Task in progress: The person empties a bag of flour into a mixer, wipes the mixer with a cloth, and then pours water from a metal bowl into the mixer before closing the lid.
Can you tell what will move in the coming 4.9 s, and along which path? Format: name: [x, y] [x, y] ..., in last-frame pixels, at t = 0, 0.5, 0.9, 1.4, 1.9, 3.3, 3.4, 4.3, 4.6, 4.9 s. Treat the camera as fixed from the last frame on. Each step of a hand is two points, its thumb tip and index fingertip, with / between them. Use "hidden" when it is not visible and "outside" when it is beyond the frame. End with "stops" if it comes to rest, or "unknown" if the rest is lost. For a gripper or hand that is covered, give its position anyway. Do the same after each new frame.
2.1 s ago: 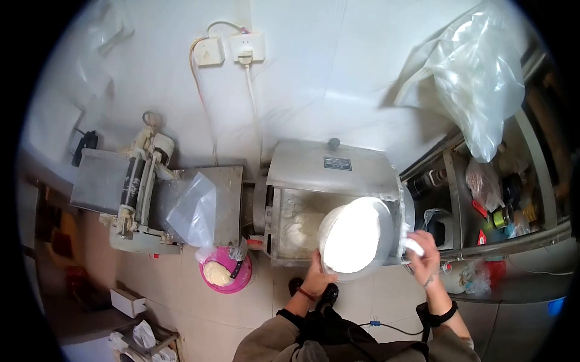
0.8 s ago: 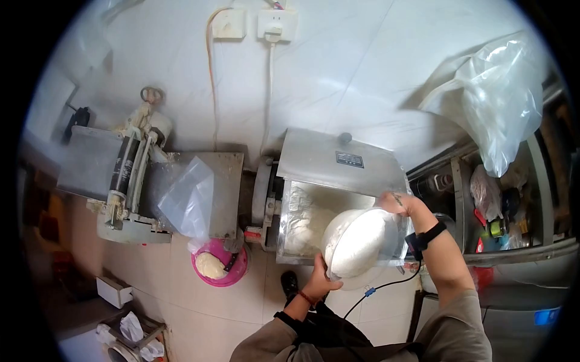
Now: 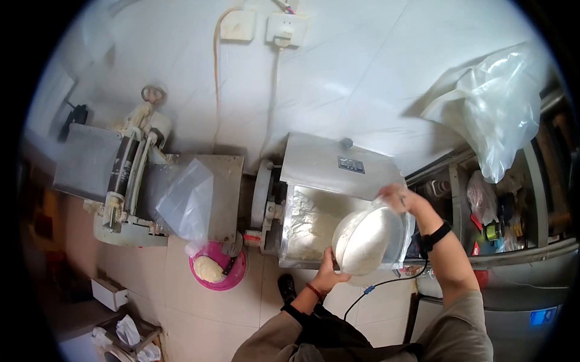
clear plastic bowl of flour: [366, 239] [374, 248] [368, 249] [379, 232] [395, 265] [470, 322] [475, 324] [513, 270] [515, 256] [515, 253]
small white cloth: hidden hidden [411, 211] [421, 255] hidden [460, 355] [464, 354] [506, 289] [507, 273] [506, 270]
left hand: [351, 275]/[338, 245] [348, 281]/[350, 256] [346, 286]/[344, 255] [363, 271]/[367, 246] [373, 296]/[376, 267] [463, 334]/[463, 319] [468, 331]/[469, 321] [494, 287]/[488, 279] [484, 306]/[474, 300] [479, 315]/[470, 308]
right hand: [385, 197]/[375, 199] [398, 218]/[391, 212] [417, 214]/[412, 202] [425, 253]/[423, 239] [438, 232]/[429, 220] [467, 346]/[466, 338] [471, 347]/[471, 339] [511, 286]/[510, 281] [514, 270]/[512, 265] [515, 264]/[511, 261]

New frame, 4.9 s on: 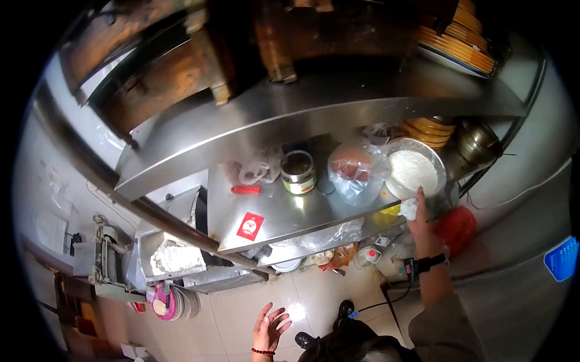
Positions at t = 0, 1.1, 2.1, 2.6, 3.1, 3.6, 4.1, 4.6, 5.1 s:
small white cloth: [409, 209] [222, 317] [145, 333] hidden hidden hidden hidden hidden [93, 321]
white bag with red print: hidden hidden hidden hidden hidden hidden hidden outside [112, 324]
left hand: [267, 317]/[271, 306] outside outside outside outside outside unknown
right hand: [421, 188]/[413, 188] [206, 293]/[213, 305] [139, 334]/[140, 334] unknown

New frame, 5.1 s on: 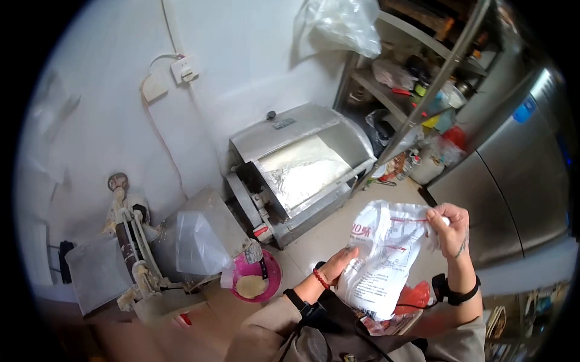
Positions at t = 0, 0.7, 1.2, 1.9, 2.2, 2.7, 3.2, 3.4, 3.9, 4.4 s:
small white cloth: [437, 231] [370, 121] [352, 111] [348, 110] [368, 116] [376, 132] [357, 115] [357, 116] [390, 159] [441, 224]
white bag with red print: [385, 258] [365, 170] [357, 159] [351, 158] [363, 159] [353, 166] [358, 164] [358, 165] [353, 171] [403, 202]
left hand: [356, 249]/[368, 246] [342, 171]/[356, 174] [334, 159]/[350, 160] [330, 160]/[343, 164] [342, 164]/[349, 167] [331, 161]/[336, 164] [333, 160]/[352, 164] [332, 161]/[349, 167] [332, 151]/[332, 153] [385, 195]/[395, 176]
right hand: [428, 213]/[430, 221] [358, 111]/[362, 117] [341, 102]/[345, 106] [337, 103]/[342, 108] [360, 105]/[363, 110] [371, 119]/[373, 124] [346, 104]/[350, 110] [346, 105]/[348, 110] [391, 145]/[387, 150] [445, 214]/[441, 219]

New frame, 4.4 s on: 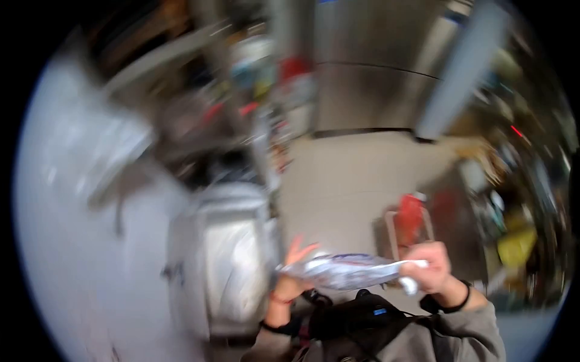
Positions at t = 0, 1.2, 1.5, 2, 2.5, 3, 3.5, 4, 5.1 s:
small white cloth: [409, 284] [534, 235] [509, 245] [487, 255] [461, 152] [454, 104] [478, 110] [495, 112] [420, 66]
white bag with red print: [343, 271] [526, 228] [505, 217] stops
left hand: [322, 285]/[301, 238] [444, 239]/[435, 231] [428, 234]/[418, 227] [343, 184]/[338, 182] [350, 105]/[349, 104] [362, 73]/[358, 76] [440, 76]/[439, 79] [478, 98]/[478, 101] [472, 114]/[470, 119]
right hand: [403, 268]/[401, 270] [540, 228]/[538, 227] [514, 244]/[513, 241] [501, 248]/[495, 249] [462, 153]/[464, 152] [455, 105]/[456, 103] [481, 111]/[480, 110] [496, 113]/[497, 112] [420, 66]/[415, 60]

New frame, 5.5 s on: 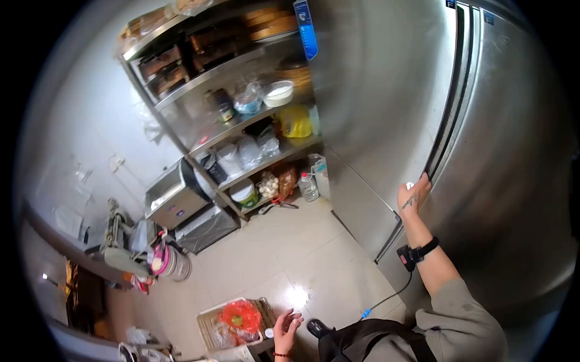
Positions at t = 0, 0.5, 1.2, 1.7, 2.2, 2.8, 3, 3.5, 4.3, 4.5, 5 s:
small white cloth: [410, 186] [395, 197] [375, 210] hidden hidden hidden hidden hidden hidden hidden hidden
stainless steel fridge door: [385, 109] [260, 84] [245, 100] [245, 100] [245, 100] [245, 100] [245, 100] [245, 100] hidden hidden hidden
large steel basin: hidden [396, 135] [396, 135] [396, 135] [389, 146] [390, 150] [388, 142] [372, 158] [316, 304] [294, 331] [244, 350]
left hand: [298, 321]/[293, 311] [296, 200]/[283, 161] [204, 139]/[190, 139] [356, 114]/[356, 111] [378, 116]/[379, 115] [373, 120]/[372, 122] [372, 111]/[372, 115] [356, 115]/[357, 123] [377, 250]/[375, 258] [370, 312]/[362, 316] outside
right hand: [407, 186]/[426, 174] [299, 251]/[292, 237] [381, 197]/[381, 193] [425, 159]/[426, 165] [427, 148]/[429, 157] [426, 151]/[425, 155] [420, 149]/[418, 153] [393, 183]/[390, 185] [266, 339]/[270, 331] [237, 342]/[244, 336] [197, 318]/[205, 320]

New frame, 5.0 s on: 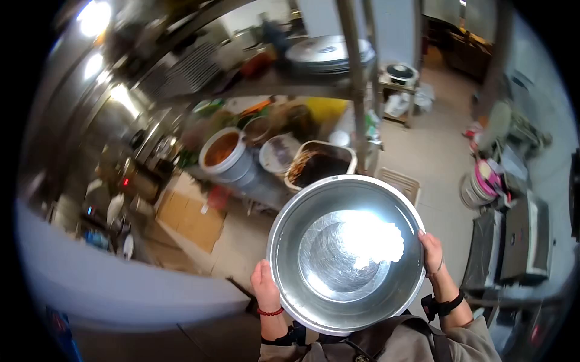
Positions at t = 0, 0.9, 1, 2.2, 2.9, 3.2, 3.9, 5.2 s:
large steel basin: [346, 255] [476, 215] [485, 218] [541, 229] [546, 222] [546, 225] [553, 223] [564, 219]
left hand: [263, 261]/[276, 263] [438, 162]/[439, 169] [453, 163]/[453, 169] [539, 194]/[538, 199] [542, 197]/[540, 202] [541, 200]/[538, 204] [540, 203]/[540, 208] [544, 210]/[544, 216]
right hand: [420, 233]/[412, 238] [511, 246]/[503, 246] [515, 254]/[508, 253] [548, 263]/[544, 262] [558, 250]/[553, 250] [559, 251]/[554, 251] unknown

